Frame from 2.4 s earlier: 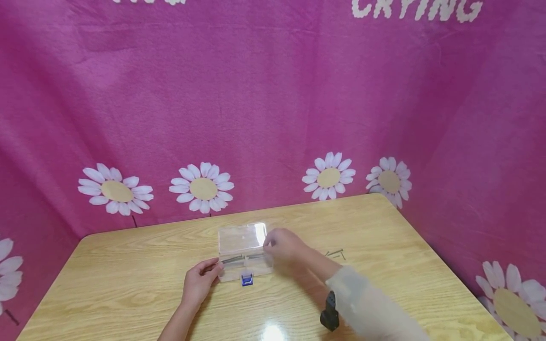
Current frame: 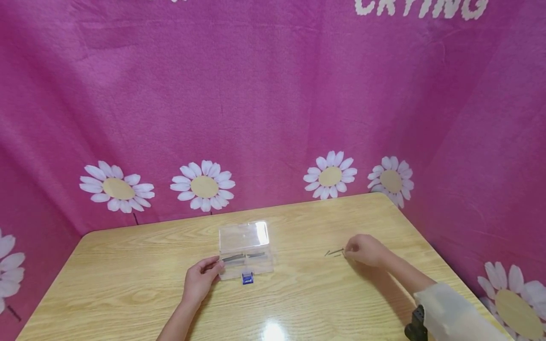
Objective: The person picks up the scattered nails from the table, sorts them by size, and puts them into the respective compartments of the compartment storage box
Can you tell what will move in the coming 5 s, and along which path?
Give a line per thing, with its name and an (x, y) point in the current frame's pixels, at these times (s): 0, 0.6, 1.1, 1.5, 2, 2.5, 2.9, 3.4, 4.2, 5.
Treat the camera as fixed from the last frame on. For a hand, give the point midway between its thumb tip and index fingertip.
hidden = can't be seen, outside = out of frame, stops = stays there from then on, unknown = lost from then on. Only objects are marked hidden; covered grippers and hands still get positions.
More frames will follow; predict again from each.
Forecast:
long steel nail: (336, 251) (337, 251) (335, 250) (334, 250) (332, 250) (326, 244) (316, 242) (303, 243) (283, 242) (266, 244)
right hand: (346, 250) (345, 249) (339, 245) (337, 246) (337, 245) (330, 242) (321, 240) (309, 241) (290, 240) (273, 241)

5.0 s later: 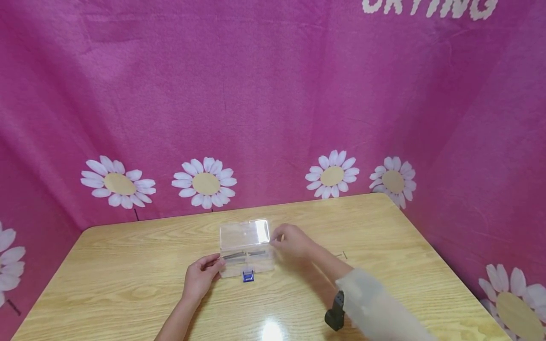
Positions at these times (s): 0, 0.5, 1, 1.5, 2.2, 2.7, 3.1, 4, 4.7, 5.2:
long steel nail: (267, 242) (255, 247) (255, 249) (255, 250) hidden hidden hidden hidden hidden hidden
short steel nail: (325, 254) (325, 254) (325, 254) (325, 254) (325, 254) (325, 254) (312, 259) hidden (280, 254) (267, 257)
right hand: (274, 240) (263, 243) (263, 246) (263, 245) (283, 239) (306, 248) (311, 253) (303, 251) (286, 252) (273, 254)

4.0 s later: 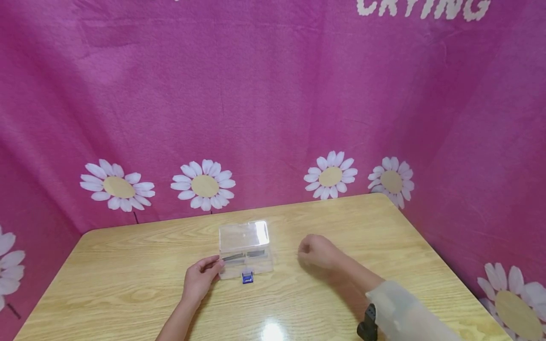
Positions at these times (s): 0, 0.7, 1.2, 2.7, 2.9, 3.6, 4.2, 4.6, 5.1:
short steel nail: hidden (278, 255) (265, 257) (254, 264) stops
right hand: (302, 252) (285, 252) (272, 255) (262, 255) (270, 252) (299, 247) (321, 247) (333, 248) (339, 249)

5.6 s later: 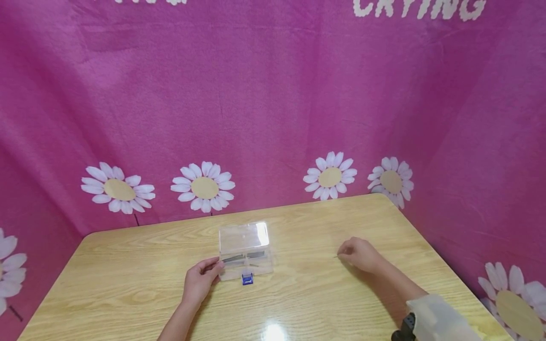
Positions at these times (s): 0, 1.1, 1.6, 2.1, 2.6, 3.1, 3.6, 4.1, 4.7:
short steel nail: (337, 257) (324, 254) (311, 251) (294, 249) (281, 250) (265, 253) (259, 258) (260, 264) (260, 264)
right hand: (339, 251) (327, 249) (313, 248) (298, 247) (285, 246) (270, 252) (264, 256) (264, 257) (270, 253)

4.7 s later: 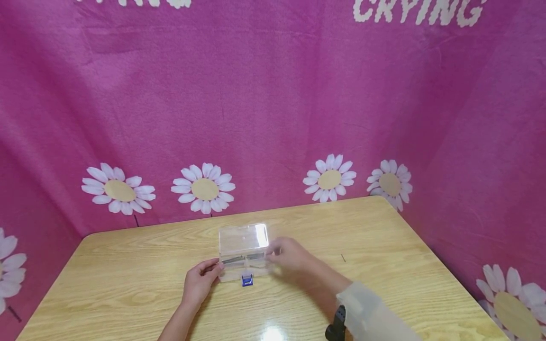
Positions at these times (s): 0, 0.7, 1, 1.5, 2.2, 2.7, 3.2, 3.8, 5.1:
short steel nail: (344, 258) hidden hidden hidden (343, 257) (342, 256) (341, 257) (332, 254) (297, 254)
right hand: (270, 255) (303, 249) (315, 250) (334, 250) (343, 253) (344, 254) (343, 254) (334, 251) (300, 250)

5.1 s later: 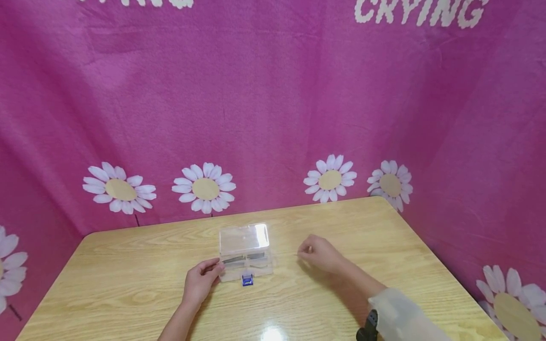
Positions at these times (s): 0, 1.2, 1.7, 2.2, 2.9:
short steel nail: (298, 254) (269, 257) (259, 260) (255, 264) (255, 265)
right hand: (301, 250) (273, 254) (264, 259) (260, 260) (259, 261)

